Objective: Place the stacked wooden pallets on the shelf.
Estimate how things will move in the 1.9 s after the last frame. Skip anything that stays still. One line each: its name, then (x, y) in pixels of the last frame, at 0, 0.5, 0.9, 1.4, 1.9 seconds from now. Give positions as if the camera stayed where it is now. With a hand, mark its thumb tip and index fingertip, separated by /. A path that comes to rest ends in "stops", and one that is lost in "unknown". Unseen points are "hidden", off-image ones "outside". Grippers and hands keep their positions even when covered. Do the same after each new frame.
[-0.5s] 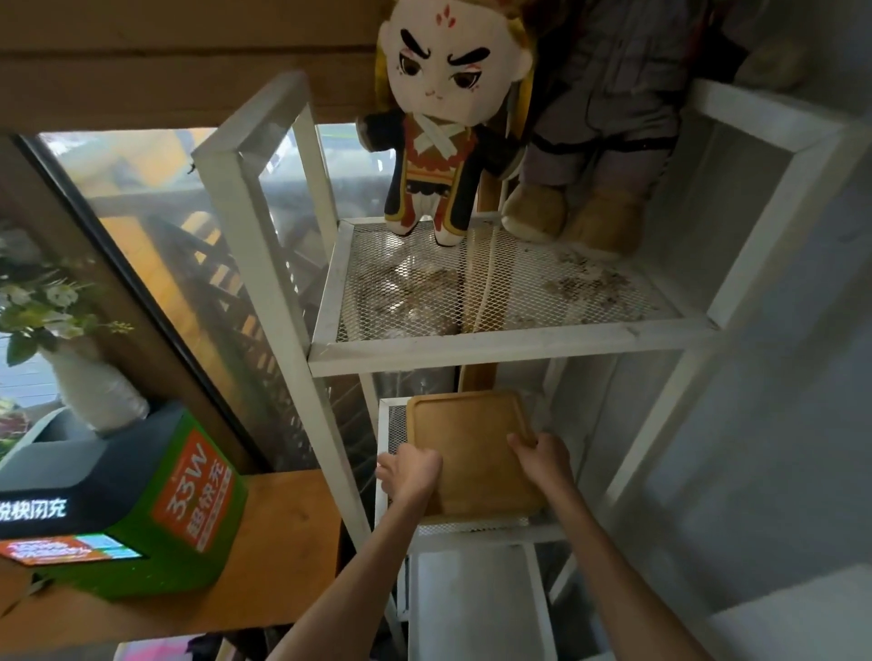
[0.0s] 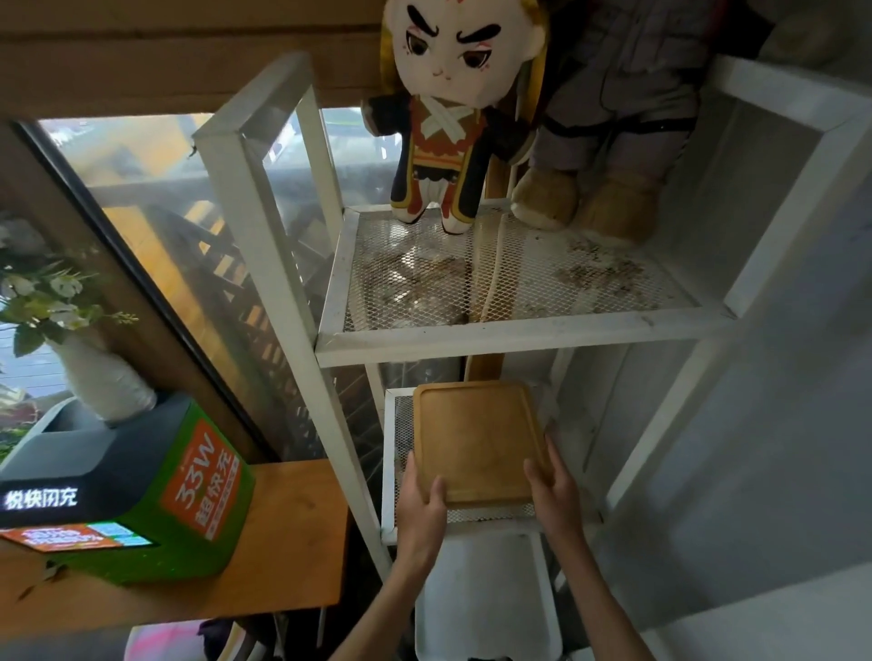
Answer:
left hand: (445, 473)/(413, 446) (431, 458)/(429, 453) (422, 455)/(433, 461) (423, 459)/(437, 470) (468, 512)/(441, 447)
right hand: (524, 457)/(545, 434) (504, 503)/(549, 436) (504, 502)/(547, 431) (514, 491)/(545, 432) (511, 510)/(518, 434)

